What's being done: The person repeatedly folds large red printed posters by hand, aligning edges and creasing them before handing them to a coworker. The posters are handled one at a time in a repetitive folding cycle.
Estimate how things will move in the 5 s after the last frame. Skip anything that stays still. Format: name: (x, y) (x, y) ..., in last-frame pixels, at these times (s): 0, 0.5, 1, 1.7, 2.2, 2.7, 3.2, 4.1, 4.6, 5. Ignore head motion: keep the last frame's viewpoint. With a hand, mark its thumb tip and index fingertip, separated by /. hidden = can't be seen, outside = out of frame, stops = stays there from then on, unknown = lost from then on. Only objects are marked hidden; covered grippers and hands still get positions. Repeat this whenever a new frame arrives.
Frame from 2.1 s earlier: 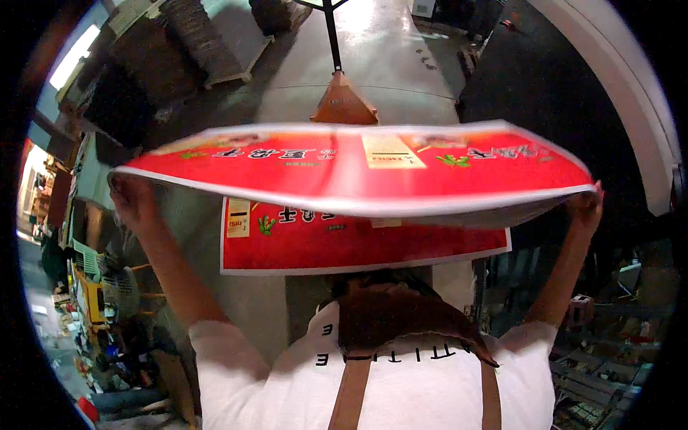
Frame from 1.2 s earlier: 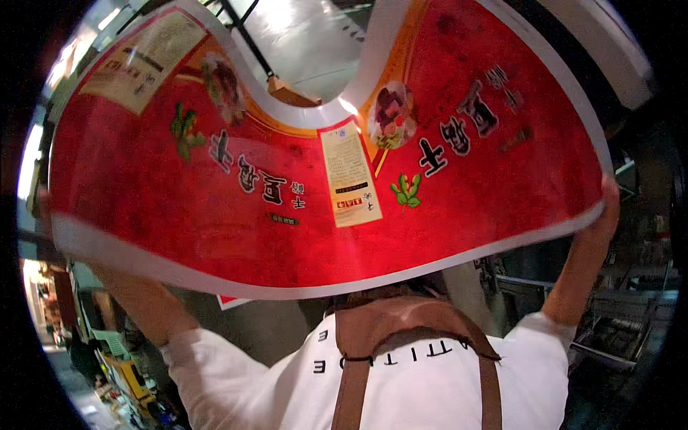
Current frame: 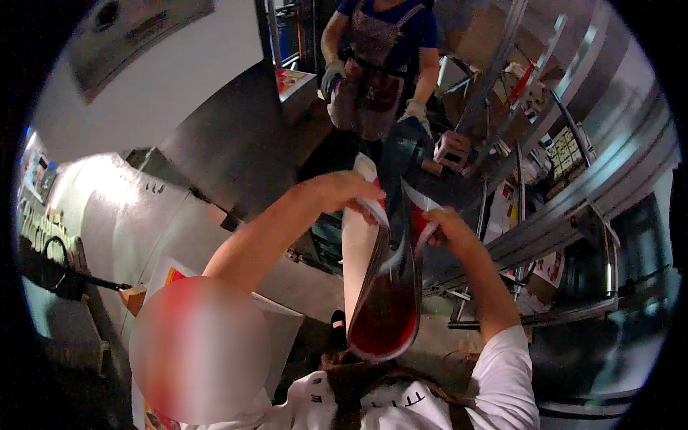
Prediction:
bundle of red printed posters: (384, 296) (380, 203) (360, 145) hidden hidden hidden hidden hidden hidden hidden
bundle of red printed posters: (172, 285) (172, 285) (172, 285) (172, 285) (180, 376) (182, 382) (182, 402) (160, 414) (183, 398) (148, 388)
left hand: (381, 195)/(382, 207) (375, 117)/(376, 126) (340, 125)/(339, 127) (249, 358)/(235, 344) (246, 358)/(233, 348) (214, 409)/(215, 391) outside outside (153, 421)/(162, 422) unknown
right hand: (426, 215)/(424, 224) (404, 140)/(405, 151) (404, 137)/(403, 144) (263, 301)/(267, 297) (263, 301)/(265, 295) (245, 295)/(247, 298) (258, 283)/(264, 286) (208, 305)/(224, 301) (158, 343)/(168, 340) (178, 243)/(171, 248)

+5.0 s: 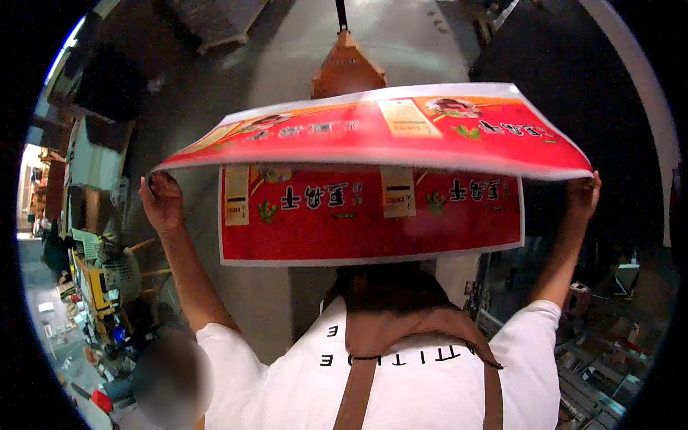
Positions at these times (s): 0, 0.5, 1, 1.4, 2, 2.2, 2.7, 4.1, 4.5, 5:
bundle of red printed posters: (382, 129) (394, 96) (453, 251) (481, 319) (561, 329) (587, 300) (614, 268) hidden hidden hidden
bundle of red printed posters: (371, 204) (371, 204) (371, 204) (371, 204) (371, 204) (371, 204) (371, 204) (371, 204) (409, 142) (373, 139)
left hand: (144, 180)/(150, 168) (146, 127)/(155, 108) (496, 139)/(485, 130) (550, 307)/(552, 270) (597, 290)/(591, 288) (611, 269)/(605, 264) (627, 229)/(622, 229) (415, 223)/(429, 199) (420, 223)/(429, 200) (309, 195)/(324, 180)
right hand: (595, 170)/(587, 158) (592, 176)/(586, 163) (582, 285)/(574, 280) (548, 319)/(546, 309) (577, 302)/(570, 300) (592, 284)/(586, 281) (600, 285)/(598, 286) (493, 202)/(495, 202) (496, 199)/(497, 201) (520, 194)/(513, 193)

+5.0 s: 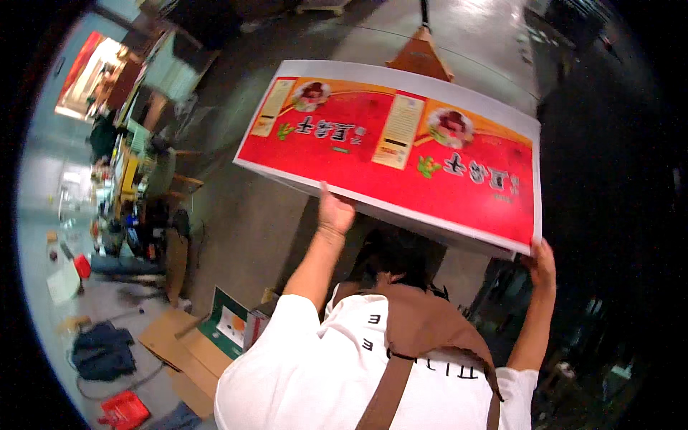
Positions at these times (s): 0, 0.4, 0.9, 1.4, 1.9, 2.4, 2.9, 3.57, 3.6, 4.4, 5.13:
bundle of red printed posters: (392, 140) (391, 149) (382, 149) (384, 160) (397, 121) (391, 159) (403, 193) (457, 278) (466, 285) (483, 292) (543, 282)
left hand: (324, 179)/(343, 170) (216, 155)/(231, 157) (236, 152)/(241, 160) (282, 96)/(288, 105) (188, 73)/(190, 69) (250, 2)/outside (364, 135)/(400, 122) (543, 282)/(545, 261) (545, 279)/(547, 260) (538, 283)/(534, 270) (597, 265)/(593, 261)
right hand: (536, 239)/(529, 235) (544, 244)/(535, 245) (529, 214)/(528, 227) (493, 144)/(490, 150) (595, 225)/(593, 210) (581, 230)/(572, 224) (473, 271)/(470, 262) (526, 353)/(524, 347) (525, 357)/(523, 351) (523, 309)/(519, 313) (585, 298)/(581, 301)

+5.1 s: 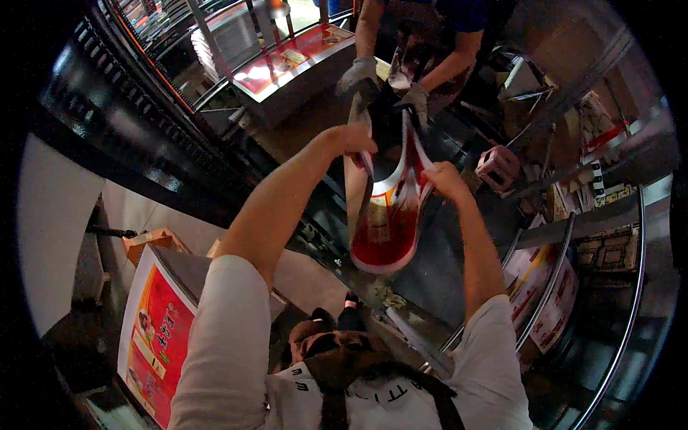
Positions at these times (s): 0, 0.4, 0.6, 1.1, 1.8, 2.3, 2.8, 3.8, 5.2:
bundle of red printed posters: (384, 226) (379, 198) (389, 171) hidden hidden hidden hidden hidden hidden
bundle of red printed posters: (156, 344) (156, 344) (156, 344) (156, 344) (132, 376) (125, 389) (119, 400) (103, 402) (121, 415)
left hand: (374, 153)/(368, 157) (358, 104)/(350, 110) (344, 141)/(341, 136) (206, 362)/(195, 349) (209, 370)/(214, 367) (179, 385)/(181, 376) outside/(163, 428) (119, 407)/(122, 401) (141, 429)/(138, 422)
right hand: (424, 173)/(428, 176) (449, 163)/(451, 163) (459, 161)/(458, 164) (233, 317)/(238, 311) (214, 316)/(219, 313) (187, 316)/(193, 311) (199, 311)/(206, 309) (129, 333)/(142, 332) (181, 350)/(177, 339)

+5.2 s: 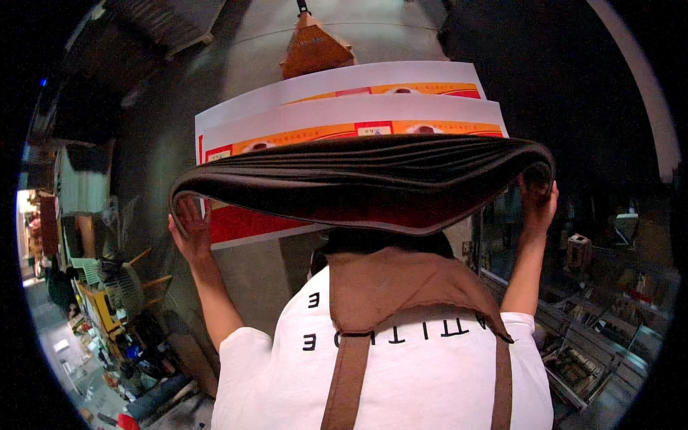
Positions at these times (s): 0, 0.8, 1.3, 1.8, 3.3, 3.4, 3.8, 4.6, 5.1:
bundle of red printed posters: (365, 167) (434, 252) (525, 362) (559, 292) (629, 146) (629, 146) hidden hidden hidden
bundle of red printed posters: (349, 91) (349, 91) (349, 91) (349, 91) (349, 91) (349, 91) (349, 91) (327, 91) (294, 99)
left hand: (170, 220)/(175, 203) (83, 115)/(111, 88) (504, 397)/(481, 367) (550, 266)/(541, 240) (590, 199)/(596, 197) (542, 197)/(549, 193) (380, 161)/(390, 133) (391, 147)/(404, 154) (208, 192)/(216, 182)
right hand: (554, 182)/(545, 167) (599, 244)/(587, 243) (531, 313)/(517, 311) (569, 263)/(561, 259) (576, 209)/(573, 207) (534, 191)/(531, 190) (460, 138)/(462, 138) (464, 111)/(460, 117) (480, 120)/(475, 123)

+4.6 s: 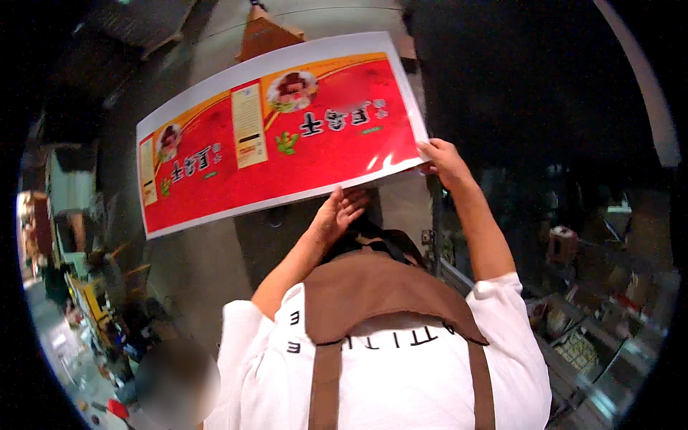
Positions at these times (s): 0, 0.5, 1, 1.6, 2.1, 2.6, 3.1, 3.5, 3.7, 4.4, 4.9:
bundle of red printed posters: (263, 134) (219, 142) (174, 141) (171, 130) (144, 137) (174, 154) (155, 184) (154, 211) (232, 177) (188, 204) (170, 272)
left hand: (337, 188)/(353, 192) (175, 227)/(181, 217) (147, 215)/(155, 217) (172, 162)/(181, 167) (93, 166)/(102, 156) (112, 192)/(117, 186) (88, 205)/(91, 198) (92, 238)/(94, 228) (104, 221)/(106, 210) (114, 239)/(120, 227) (130, 235)/(137, 225)
right hand: (423, 143)/(419, 148) (445, 148)/(440, 150) (441, 136)/(437, 141) (318, 100)/(330, 114) (469, 82)/(456, 80) (449, 163)/(441, 163) (504, 166)/(489, 159) (480, 252)/(471, 241) (452, 249)/(445, 243) (428, 260)/(421, 256) (387, 256)/(382, 257)

